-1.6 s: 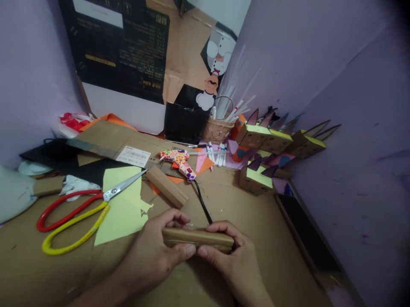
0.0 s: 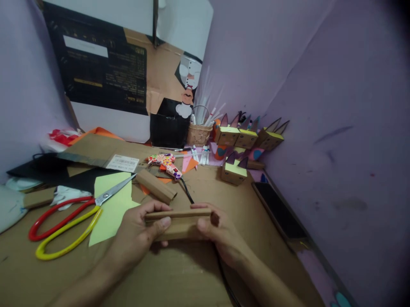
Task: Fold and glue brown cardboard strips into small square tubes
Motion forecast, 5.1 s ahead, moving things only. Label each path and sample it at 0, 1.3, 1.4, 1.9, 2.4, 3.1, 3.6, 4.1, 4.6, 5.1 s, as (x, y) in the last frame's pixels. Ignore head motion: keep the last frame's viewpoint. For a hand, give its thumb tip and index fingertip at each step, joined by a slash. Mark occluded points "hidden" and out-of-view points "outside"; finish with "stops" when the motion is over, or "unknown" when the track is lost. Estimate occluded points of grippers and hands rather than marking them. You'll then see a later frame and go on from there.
folded brown cardboard strip: (181, 225) (188, 243) (193, 241) (196, 239) (191, 248) (188, 256) (192, 266) (191, 261) (191, 259) (172, 296)
left hand: (175, 218)/(169, 213) (187, 247)/(204, 231) (188, 254)/(206, 227) (183, 252)/(198, 221) (181, 262)/(198, 224) (180, 269)/(196, 229) (183, 285)/(206, 242) (184, 267)/(199, 242) (181, 263)/(193, 246) (185, 278)/(187, 286)
right hand: (200, 219)/(195, 209) (197, 238)/(211, 208) (200, 244)/(214, 215) (206, 250)/(214, 230) (204, 268)/(214, 259) (207, 274)/(214, 270) (204, 275)/(211, 280) (206, 281)/(216, 286) (219, 253)/(211, 247) (209, 300)/(182, 274)

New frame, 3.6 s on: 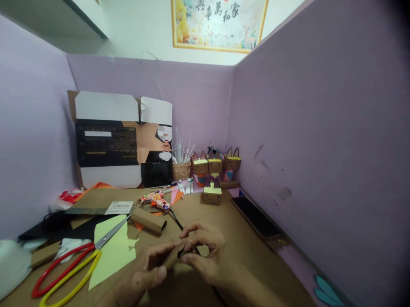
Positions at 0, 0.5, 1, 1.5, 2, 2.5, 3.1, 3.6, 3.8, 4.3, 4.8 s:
folded brown cardboard strip: (173, 257) (174, 257) (173, 255) (162, 292) (169, 242) (176, 231) (176, 229) (172, 239) (172, 242) (169, 249) (164, 236)
left hand: (167, 270)/(186, 244) (168, 261)/(183, 250) (165, 256)/(179, 253) (169, 269)/(176, 289) (151, 227)/(157, 230) (152, 231)/(150, 228) (148, 238)/(149, 228) (178, 249)/(169, 227) (173, 254)/(169, 238) (165, 260)/(168, 242) (175, 269)/(180, 267)
right hand: (181, 259)/(185, 260) (183, 265)/(189, 264) (189, 241)/(186, 242) (191, 289)/(170, 274) (192, 243)/(181, 230) (193, 230)/(191, 216) (193, 232)/(196, 219) (182, 247)/(180, 247) (181, 250)/(180, 256) (175, 258)/(174, 267) (176, 266)/(161, 249)

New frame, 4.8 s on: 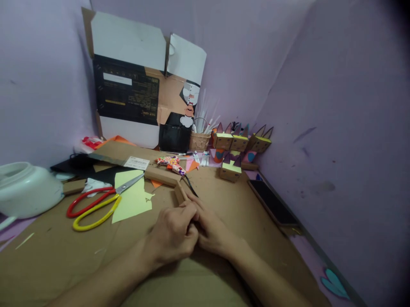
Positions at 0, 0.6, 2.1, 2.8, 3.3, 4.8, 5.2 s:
folded brown cardboard strip: (182, 197) (188, 212) (192, 210) (197, 204) (196, 205) (191, 229) (191, 230)
left hand: (190, 227)/(196, 227) (170, 179)/(178, 187) (168, 186)/(173, 182) (176, 198)/(174, 184) (174, 208)/(176, 183) (161, 234)/(185, 212) (166, 234)/(182, 213)
right hand: (190, 225)/(178, 208) (197, 217)/(193, 199) (203, 221)/(194, 213) (211, 213)/(201, 211) (208, 215)/(197, 207) (194, 227)/(205, 245) (196, 233)/(212, 252)

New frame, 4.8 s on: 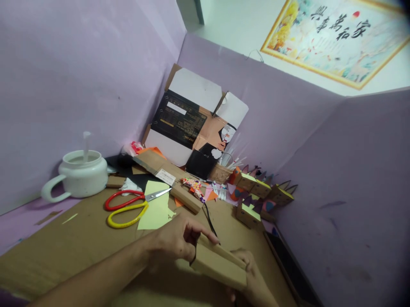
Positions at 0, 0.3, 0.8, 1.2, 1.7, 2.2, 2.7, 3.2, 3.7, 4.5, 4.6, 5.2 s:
folded brown cardboard strip: (219, 264) (219, 266) (211, 240) (212, 234) (229, 248) (234, 248) (231, 251) (212, 278) (225, 262) outside outside (212, 274)
left hand: (195, 259)/(219, 244) (198, 260)/(214, 244) (196, 231)/(203, 216) (203, 241)/(216, 228) (225, 256)/(229, 249) unknown
right hand: (222, 264)/(225, 289) (223, 271)/(233, 301) (228, 263)/(224, 257) (222, 262)/(219, 228) (228, 261)/(222, 236) (235, 259)/(227, 232) (243, 269)/(239, 227) outside/(201, 258) (223, 287)/(212, 236) outside outside (214, 270)/(220, 283)

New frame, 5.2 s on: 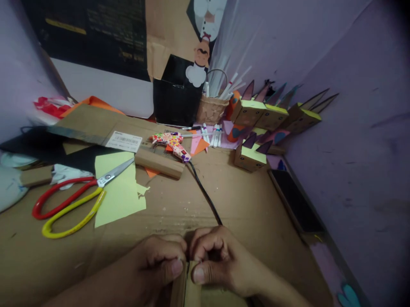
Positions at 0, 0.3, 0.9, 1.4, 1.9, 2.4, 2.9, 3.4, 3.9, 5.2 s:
folded brown cardboard strip: (186, 285) (188, 285) (188, 292) (186, 298) outside (191, 238) (202, 225) (202, 224) (201, 234) (199, 213)
left hand: (191, 263)/(177, 287) (188, 262)/(179, 291) (193, 268)/(181, 292) (197, 269)/(180, 296) (185, 269)/(183, 281) (172, 204)/(169, 214) (181, 219)/(180, 223) (189, 231)/(195, 224) (203, 249)/(213, 243) (187, 215)/(186, 204)
right hand: (188, 283)/(202, 281) (188, 282)/(202, 274) (193, 279)/(206, 284) (190, 277)/(202, 288) (180, 278)/(185, 280) (208, 242)/(202, 207) (195, 244)/(205, 221) (196, 248)/(206, 221) (199, 252)/(201, 224) (220, 230)/(211, 209)

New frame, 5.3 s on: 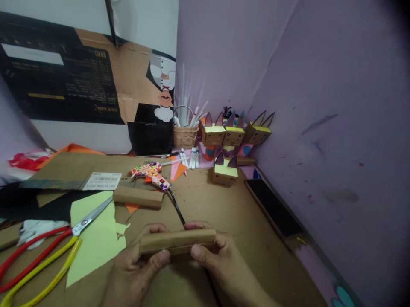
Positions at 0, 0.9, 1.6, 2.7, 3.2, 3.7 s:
folded brown cardboard strip: (177, 241) (180, 252) (182, 251) (187, 219) (154, 241) (139, 241)
left hand: (170, 251)/(170, 239) (171, 265)/(172, 257) (169, 271)/(174, 244) (141, 230)/(140, 213) (162, 242)/(161, 218) (138, 243)/(148, 226)
right hand: (188, 253)/(184, 235) (185, 271)/(185, 253) (190, 258)/(192, 241) (201, 235)/(191, 229) unknown

